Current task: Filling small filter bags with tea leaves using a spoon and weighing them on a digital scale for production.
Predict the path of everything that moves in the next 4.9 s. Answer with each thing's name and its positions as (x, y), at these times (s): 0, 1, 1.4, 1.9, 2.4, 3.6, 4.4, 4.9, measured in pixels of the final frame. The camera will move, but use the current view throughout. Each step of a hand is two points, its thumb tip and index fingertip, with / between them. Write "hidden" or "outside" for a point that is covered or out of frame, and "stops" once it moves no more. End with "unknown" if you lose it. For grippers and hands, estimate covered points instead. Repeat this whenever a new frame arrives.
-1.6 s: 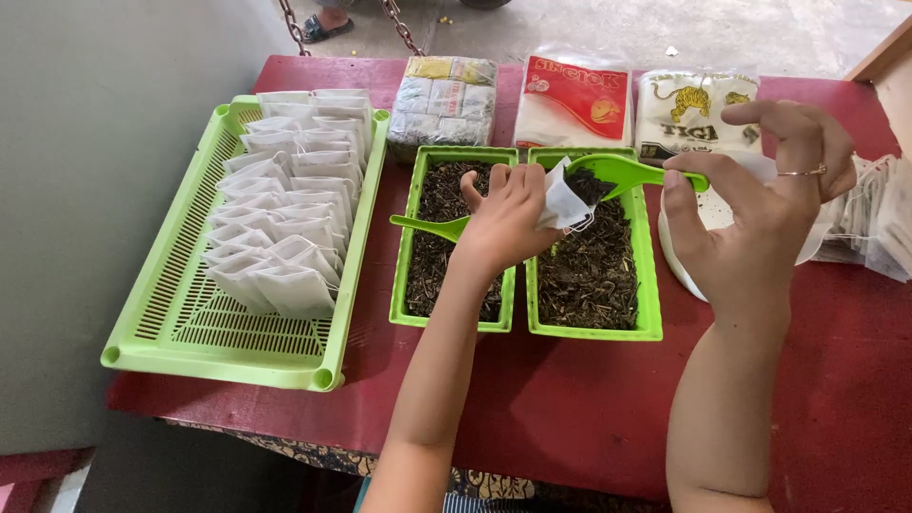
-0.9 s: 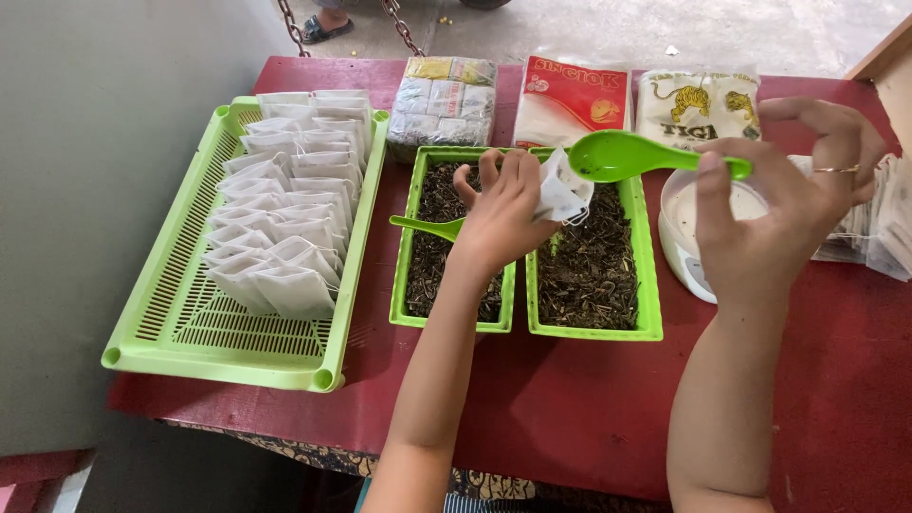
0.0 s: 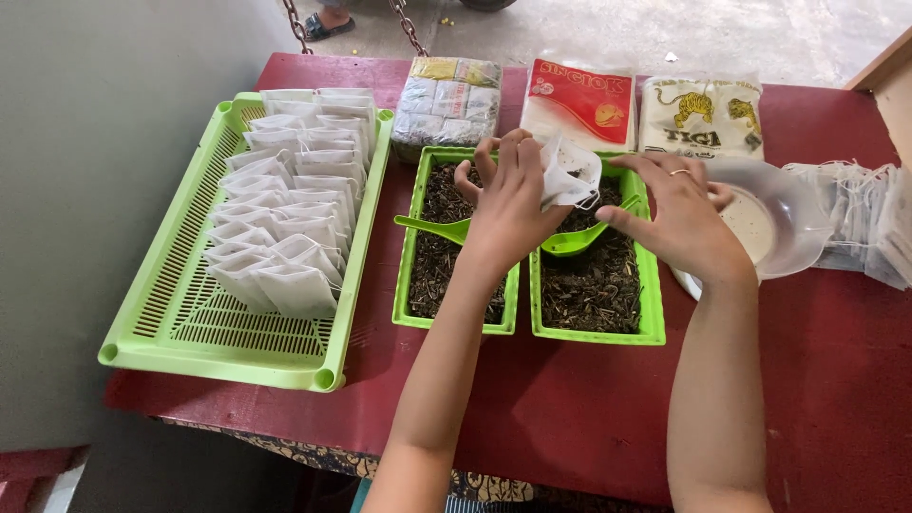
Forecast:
white filter bag: (569, 174) (604, 176) (598, 160) (608, 147) (618, 162) (613, 168) (612, 169) (602, 183)
left hand: (564, 205)/(539, 172) (596, 224)/(590, 205) (593, 218)/(577, 203) (574, 199)/(569, 195) (586, 216)/(582, 197) (592, 198)/(591, 188) (599, 202)/(589, 180) (567, 177)/(563, 186)
right hand: (594, 206)/(610, 162) (649, 159)/(645, 159) (605, 210)/(615, 174) (609, 207)/(616, 189) (614, 188)/(624, 181) (610, 185)/(615, 180) (623, 179)/(628, 168) (621, 171)/(628, 179)

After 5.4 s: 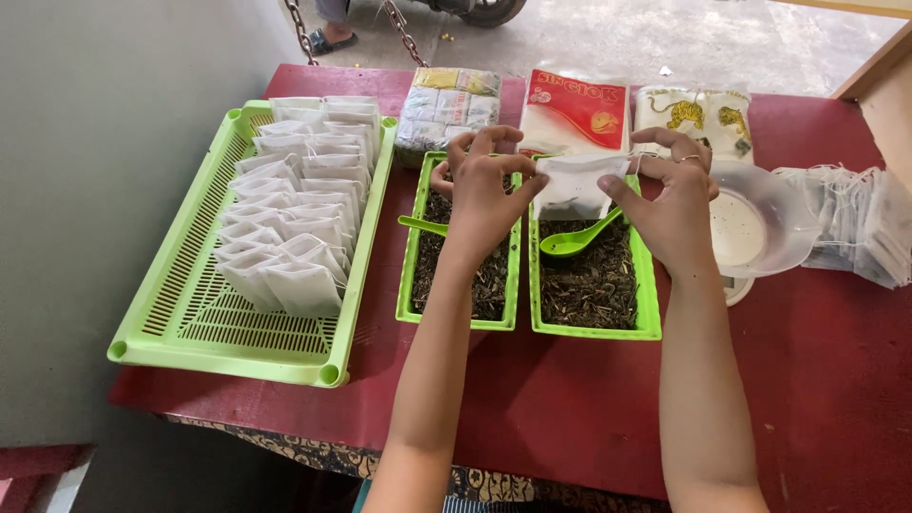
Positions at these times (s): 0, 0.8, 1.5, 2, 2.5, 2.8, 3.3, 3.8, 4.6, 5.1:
white filter bag: (579, 187) (598, 188) (739, 196) (770, 197) (755, 188) (750, 182) (753, 181) (753, 181) (762, 186) (754, 169)
left hand: (543, 182)/(539, 179) (566, 180)/(566, 181) (715, 180)/(707, 186) (738, 178)/(737, 180) (733, 168)/(726, 165) (722, 170)/(717, 164) (721, 176)/(716, 176) (724, 167)/(720, 161) (735, 159)/(732, 159) (718, 152)/(711, 153)
right hand: (602, 181)/(612, 175) (636, 187)/(640, 179) (792, 195)/(797, 194) (805, 212)/(817, 207) (789, 198)/(795, 191) (817, 199)/(816, 189) (820, 209)/(820, 199) (799, 192)/(798, 184) (796, 188)/(798, 183) (790, 173)/(789, 173)

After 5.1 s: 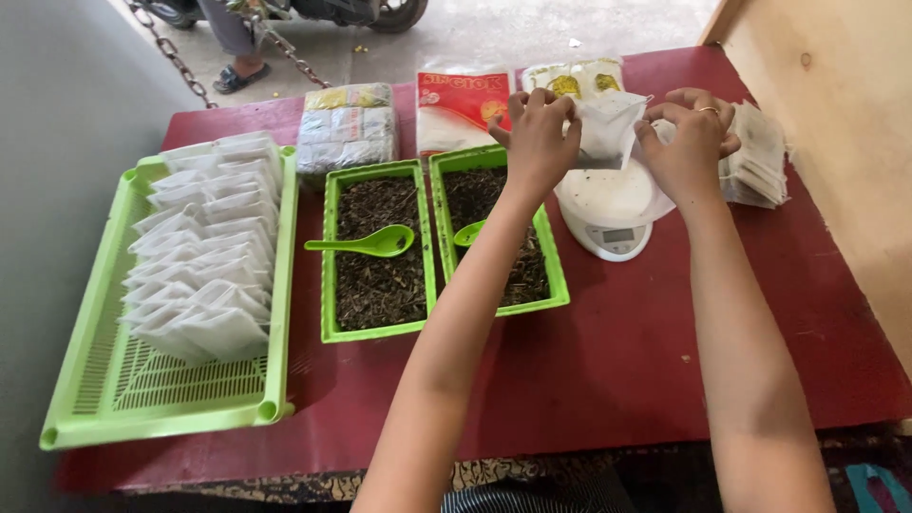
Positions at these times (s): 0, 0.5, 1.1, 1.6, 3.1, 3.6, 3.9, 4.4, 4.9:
white filter bag: (607, 130) (477, 147) (265, 216) (194, 327) (231, 343) stops
left hand: (573, 121)/(570, 122) (441, 147)/(443, 152) (221, 218)/(217, 216) (150, 335)/(143, 335) (206, 290)/(204, 289) (349, 208)/(348, 209) (474, 175)/(467, 175) (647, 150)/(642, 150) (734, 157)/(742, 150)
right hand: (640, 126)/(640, 127) (509, 139)/(511, 139) (297, 210)/(295, 192) (215, 319)/(216, 311) (267, 287)/(276, 282) (369, 229)/(370, 225) (491, 181)/(494, 176) (701, 146)/(705, 143) (770, 175)/(772, 157)

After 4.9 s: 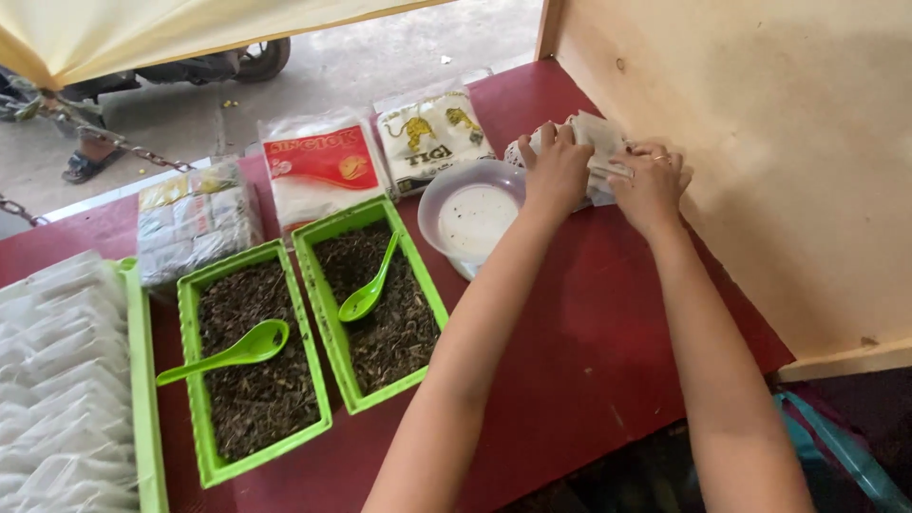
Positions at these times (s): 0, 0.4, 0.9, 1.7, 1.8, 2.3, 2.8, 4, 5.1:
white filter bag: hidden hidden hidden (616, 164) (615, 163) (581, 137) (391, 171) (299, 265) (296, 296)
left hand: (578, 172)/(583, 165) (597, 166)/(593, 171) (580, 152)/(584, 158) (576, 165)/(581, 156) (577, 159)/(583, 152) (565, 146)/(555, 149) (377, 192)/(376, 200) (288, 269)/(282, 276) (274, 307)/(266, 307)
right hand: (614, 181)/(611, 164) (607, 170)/(604, 168) (607, 172)/(606, 168) (611, 165)/(616, 159) (608, 166)/(615, 159) (583, 152)/(592, 142) (403, 188)/(404, 181) (318, 269)/(321, 264) (309, 280)/(323, 280)

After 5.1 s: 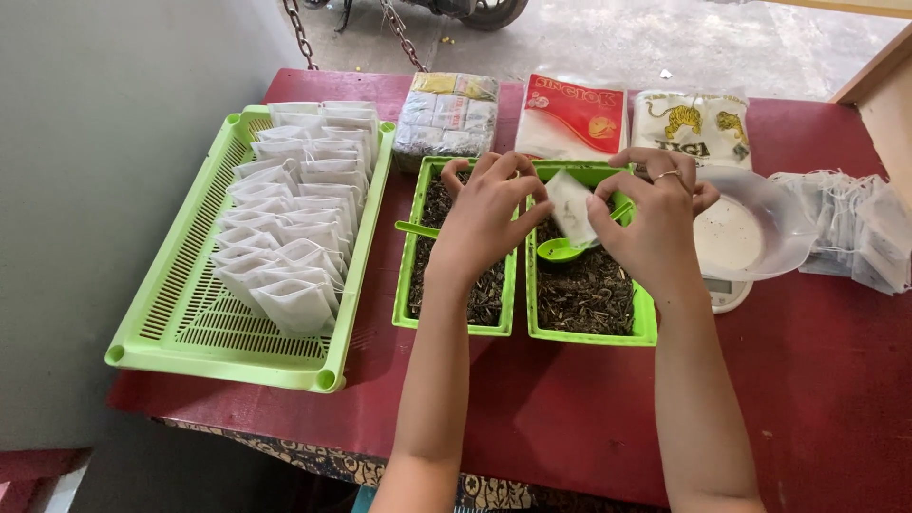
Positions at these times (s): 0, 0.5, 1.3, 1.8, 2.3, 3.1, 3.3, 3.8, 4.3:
white filter bag: (571, 208) (584, 212) (562, 225) (567, 231) (582, 207) (597, 191) (596, 179) (598, 175) (591, 193)
left hand: (549, 209)/(540, 205) (585, 197)/(579, 196) (558, 182)/(549, 193) (561, 184)/(552, 191) (570, 199)/(563, 198) (570, 197)/(560, 199) (564, 193)/(555, 192) (571, 196)/(561, 187) (576, 200)/(572, 182)
right hand: (591, 200)/(602, 206) (586, 197)/(590, 198) (575, 223)/(587, 169) (594, 208)/(591, 196) (591, 206)/(590, 183) (605, 194)/(609, 180) (609, 190)/(615, 181) (599, 197)/(606, 181) (598, 196)/(602, 182)

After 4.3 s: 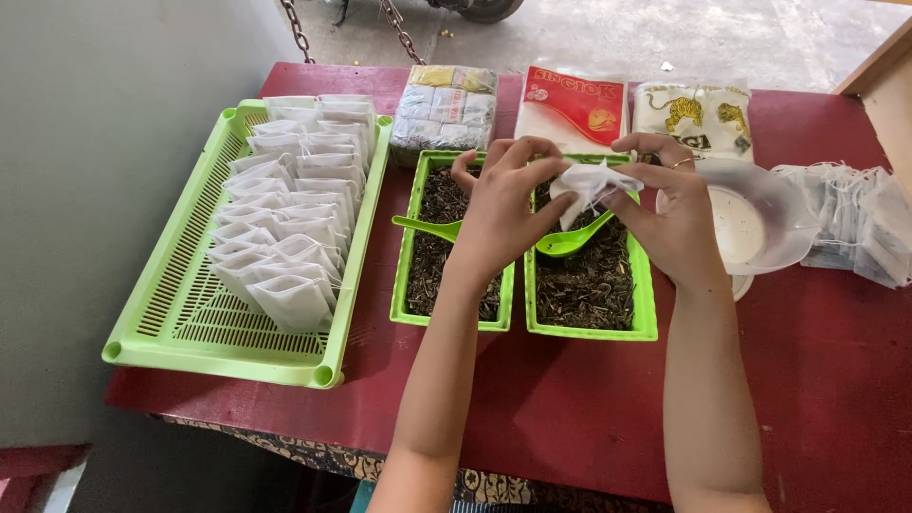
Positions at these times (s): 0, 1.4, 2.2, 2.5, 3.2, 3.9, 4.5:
green plastic spoon: (584, 234) (584, 234) (584, 234) (584, 234) (584, 223) (608, 199) (613, 219)
white filter bag: (590, 187) (590, 181) (574, 195) (559, 176) (551, 171) stops
left hand: (574, 194)/(570, 176) (605, 213)/(559, 153) (596, 224)/(592, 170) (554, 204)/(548, 160) (547, 199)/(534, 154) (539, 196)/(532, 152) (526, 205)/(532, 154)
right hand: (596, 190)/(601, 175) (603, 174)/(621, 175) (602, 194)/(607, 186) (625, 174)/(620, 159) (612, 213)/(614, 203) (621, 200)/(618, 195) (625, 200)/(631, 207)

